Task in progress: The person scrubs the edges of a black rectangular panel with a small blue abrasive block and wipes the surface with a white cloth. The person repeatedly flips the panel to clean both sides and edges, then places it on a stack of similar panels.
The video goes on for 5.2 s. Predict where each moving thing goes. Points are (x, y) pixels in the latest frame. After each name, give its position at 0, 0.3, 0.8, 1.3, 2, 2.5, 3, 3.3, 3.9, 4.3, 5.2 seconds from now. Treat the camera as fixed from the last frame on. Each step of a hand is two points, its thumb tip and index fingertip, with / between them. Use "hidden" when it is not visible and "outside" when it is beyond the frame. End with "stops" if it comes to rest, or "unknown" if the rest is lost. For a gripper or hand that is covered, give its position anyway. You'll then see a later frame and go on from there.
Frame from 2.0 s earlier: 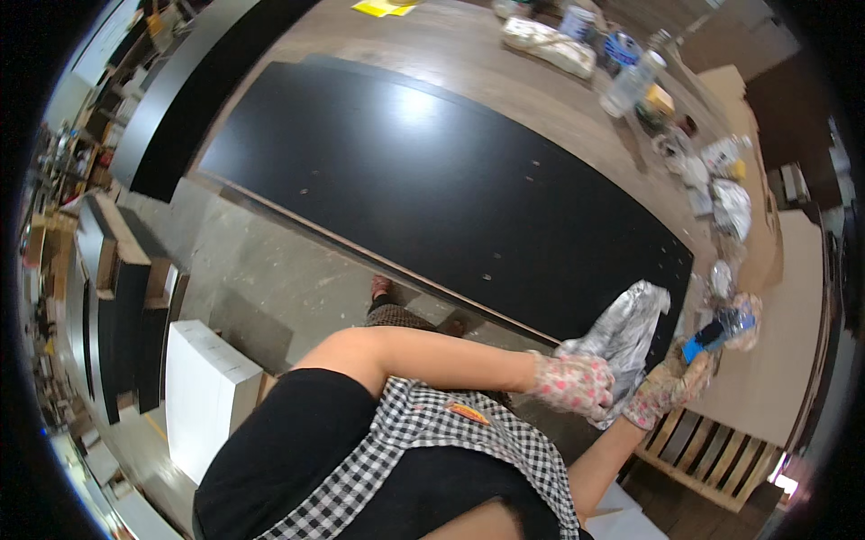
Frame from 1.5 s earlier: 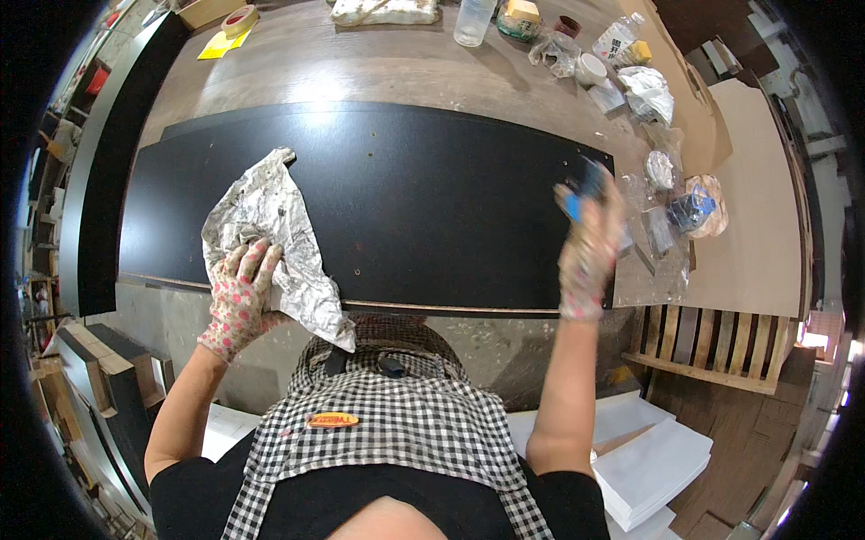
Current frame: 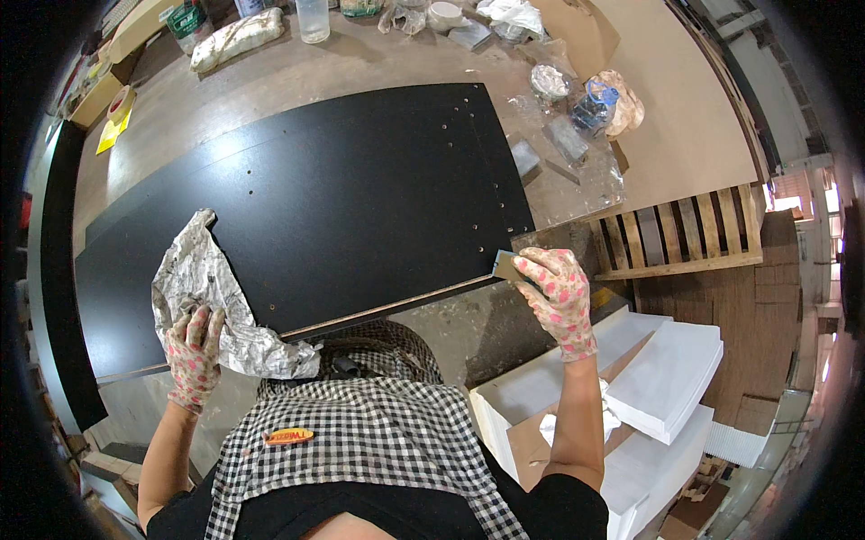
black rectangular panel: (297, 227) (297, 225) (299, 222) (300, 222) (298, 149) (278, 197) (211, 243) stops
white cloth: (210, 297) (210, 299) (211, 300) (214, 297) (148, 254) (248, 88) (177, 76) (211, 186) (197, 237) (205, 226) (212, 225)
small blue abrasive block: (510, 266) (504, 269) (497, 258) (463, 278) (616, 191) (551, 216) (445, 145) (331, 105) (125, 194) (137, 176) (86, 219)
left hand: (204, 346)/(217, 311) (204, 347)/(217, 310) (207, 345)/(217, 311) (207, 347)/(218, 310) (83, 263)/(84, 206) (220, 109)/(211, 108) (163, 84)/(169, 75) (230, 239)/(232, 197) (208, 280)/(209, 253) (214, 275)/(214, 250) (222, 265)/(222, 242)
right hand: (520, 288)/(517, 264) (520, 287)/(512, 266) (511, 278)/(507, 256) (485, 292)/(475, 279) (608, 217)/(625, 200) (545, 240)/(562, 220) (449, 165)/(458, 145) (342, 118)/(339, 94) (131, 196)/(126, 187) (145, 179)/(134, 171) (92, 219)/(87, 213)

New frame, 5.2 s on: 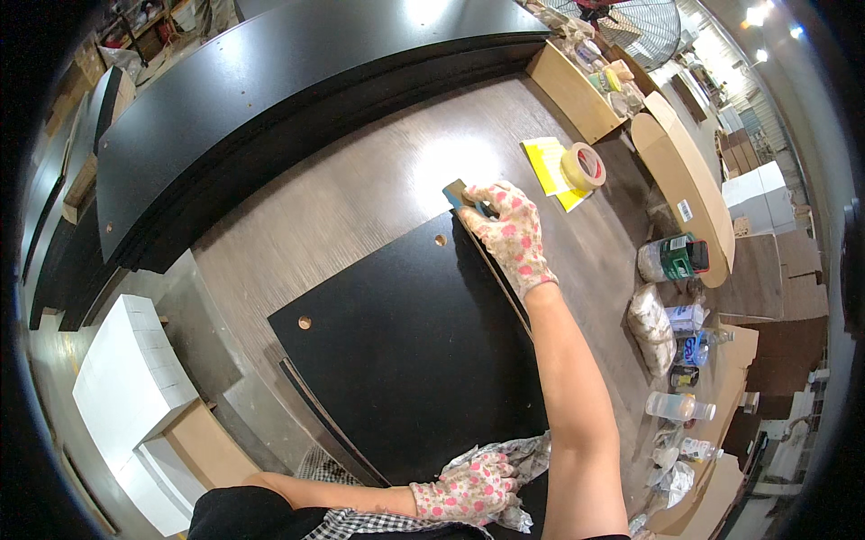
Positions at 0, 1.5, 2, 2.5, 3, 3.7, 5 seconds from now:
white cloth: (514, 470) (500, 473) (500, 483) (525, 520) (534, 534) (534, 536) (541, 536)
small blue abrasive block: (461, 197) (608, 455) (612, 494) (621, 509) (625, 521) (599, 460) outside
left hand: (496, 516)/(509, 499) (474, 511)/(494, 501) (476, 510)/(492, 503) outside/(513, 533) outside outside outside
right hand: (465, 219)/(471, 198) (602, 463)/(616, 448) (608, 497)/(618, 486) (617, 510)/(626, 502) (620, 525)/(629, 519) (587, 477)/(603, 468) outside

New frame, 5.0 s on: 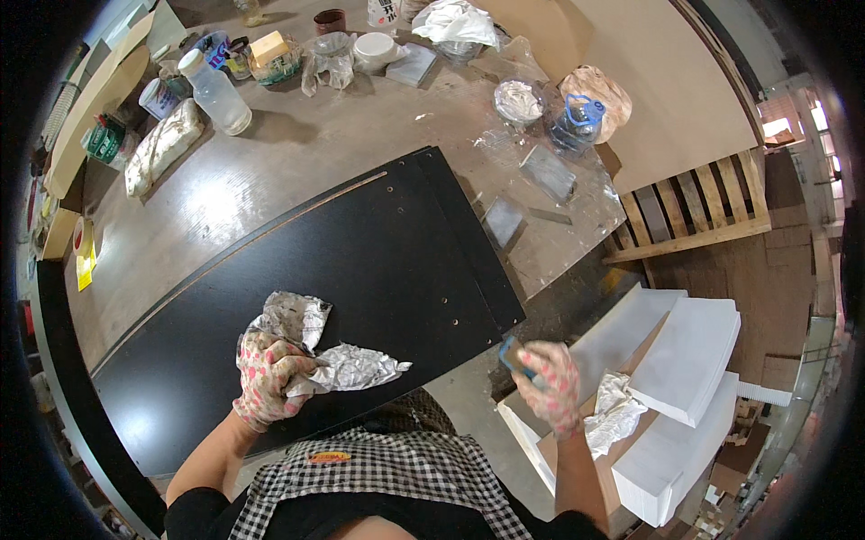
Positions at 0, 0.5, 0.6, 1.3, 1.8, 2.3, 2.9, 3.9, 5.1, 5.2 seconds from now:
white cloth: (318, 348) (317, 346) (317, 346) (319, 349) (327, 350) (320, 345) (416, 183) (74, 361) (508, 295) (493, 290)
small blue abrasive block: (514, 356) (445, 217) (418, 168) (507, 303) (401, 173) (351, 173) (458, 290) (503, 262) (397, 455) (424, 465)
left hand: (310, 389)/(311, 368) (322, 391)/(317, 370) (324, 391)/(318, 370) (324, 395)/(323, 374) (331, 400)/(334, 375) (324, 392)/(325, 366) (416, 221)/(417, 170) (85, 379)/(79, 365) (500, 351)/(516, 342) (514, 342)/(526, 338)
right hand: (513, 374)/(518, 352) (449, 239)/(451, 208) (424, 184)/(423, 155) (514, 330)/(515, 295) (413, 187)/(401, 168) (381, 184)/(359, 167) (454, 316)/(469, 288) (505, 270)/(515, 248) (431, 441)/(401, 435) (453, 464)/(433, 459)

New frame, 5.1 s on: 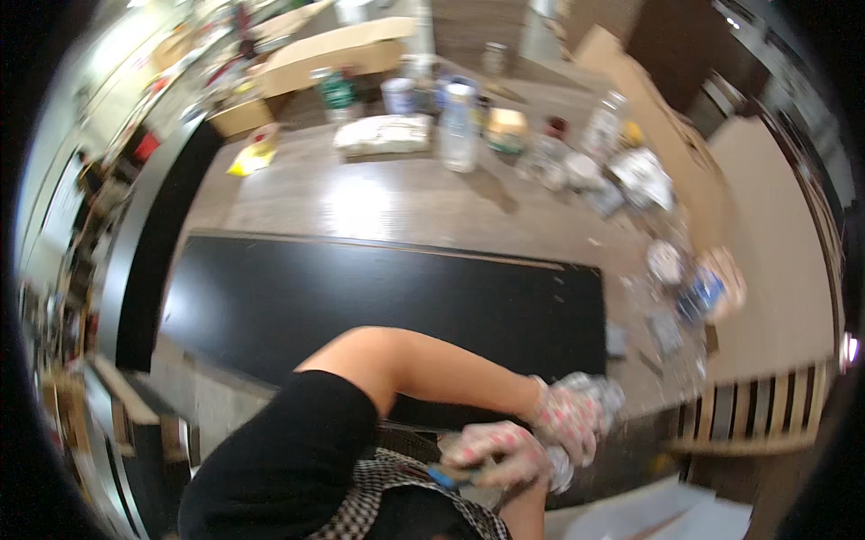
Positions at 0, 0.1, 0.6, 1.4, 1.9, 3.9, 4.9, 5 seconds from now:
black rectangular panel: (392, 313) (392, 313) (392, 313) (392, 313) (355, 341) (285, 313) (413, 323) (413, 323)
white cloth: (592, 409) (588, 396) (281, 229) (192, 256) (198, 253) (190, 227) (276, 240) (276, 240)
small blue abrasive block: (446, 474) (478, 485) (312, 379) (243, 262) (243, 247) (319, 249) (606, 432) (605, 432)
left hand: (559, 452)/(577, 450) (580, 445)/(590, 446) (267, 258)/(271, 224) (181, 263)/(184, 251) (197, 265)/(200, 258) (185, 207)/(190, 203) (291, 234)/(298, 219) (289, 236)/(297, 219)
right hand: (481, 479)/(465, 458) (501, 497)/(494, 481) (316, 389)/(321, 360) (242, 279)/(240, 257) (248, 263)/(236, 241) (313, 262)/(325, 248) (596, 434)/(614, 431) (593, 434)/(613, 431)

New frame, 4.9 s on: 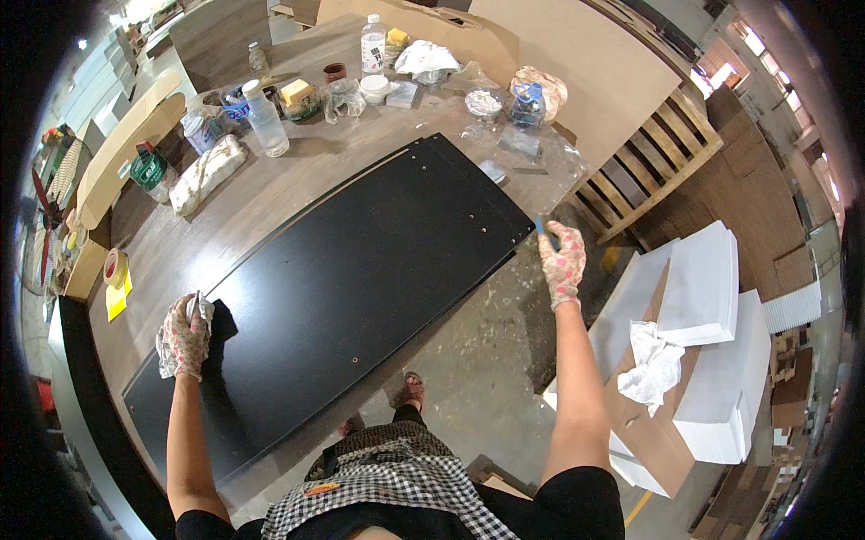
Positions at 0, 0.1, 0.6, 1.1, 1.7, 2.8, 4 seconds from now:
black rectangular panel: (338, 290) (338, 291) (338, 295) (334, 297) (316, 326) (237, 388) (302, 340)
white cloth: (186, 328) (187, 328) (189, 342) (189, 341) (189, 346) (150, 402) (132, 405)
small blue abrasive block: (543, 231) (543, 231) (515, 258) (511, 246) (392, 363) (207, 530) (366, 390)
left hand: (194, 311)/(190, 295) (193, 315)/(189, 296) (194, 323)/(187, 307) (193, 322)/(186, 307) (194, 329)/(186, 318) (145, 399)/(137, 389) (121, 404)/(113, 393)
right hand: (538, 239)/(548, 226) (537, 240)/(547, 226) (505, 275)/(522, 250) (500, 268)/(518, 242) (388, 384)/(393, 354) (224, 528)/(205, 521) (374, 402)/(360, 384)

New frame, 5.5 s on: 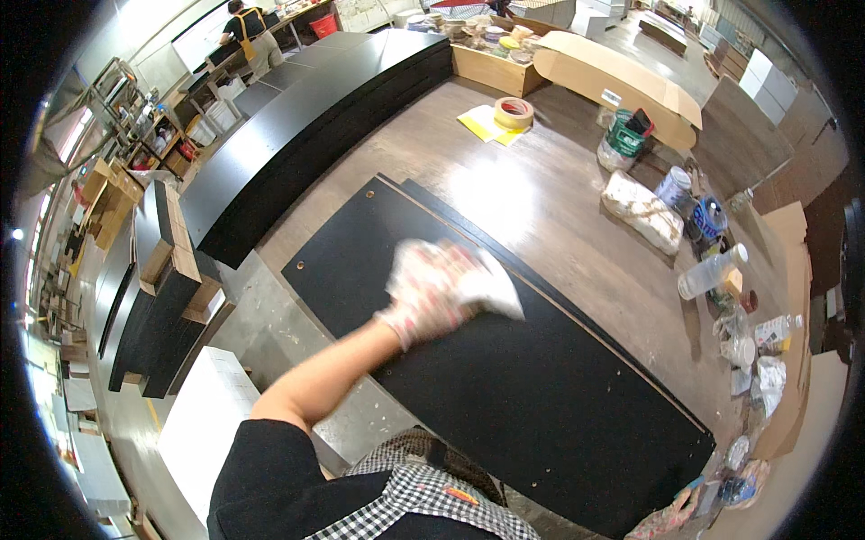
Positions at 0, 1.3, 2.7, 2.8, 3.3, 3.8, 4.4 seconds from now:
white cloth: (476, 281) (464, 250) (681, 458) (692, 409) (597, 494) (405, 288) (300, 223)
small blue abrasive block: (693, 487) (705, 482) outside outside (684, 529) (666, 472) (551, 408)
left hand: (459, 293)/(464, 257) (472, 274)/(471, 239) (677, 470)/(697, 445) (685, 435)/(698, 406) (553, 508)/(597, 486) (385, 323)/(376, 292) (294, 238)/(288, 227)
right hand: (692, 489)/(701, 484) (695, 483)/(704, 481) outside outside outside/(690, 531) (663, 484)/(677, 465) (549, 420)/(568, 399)

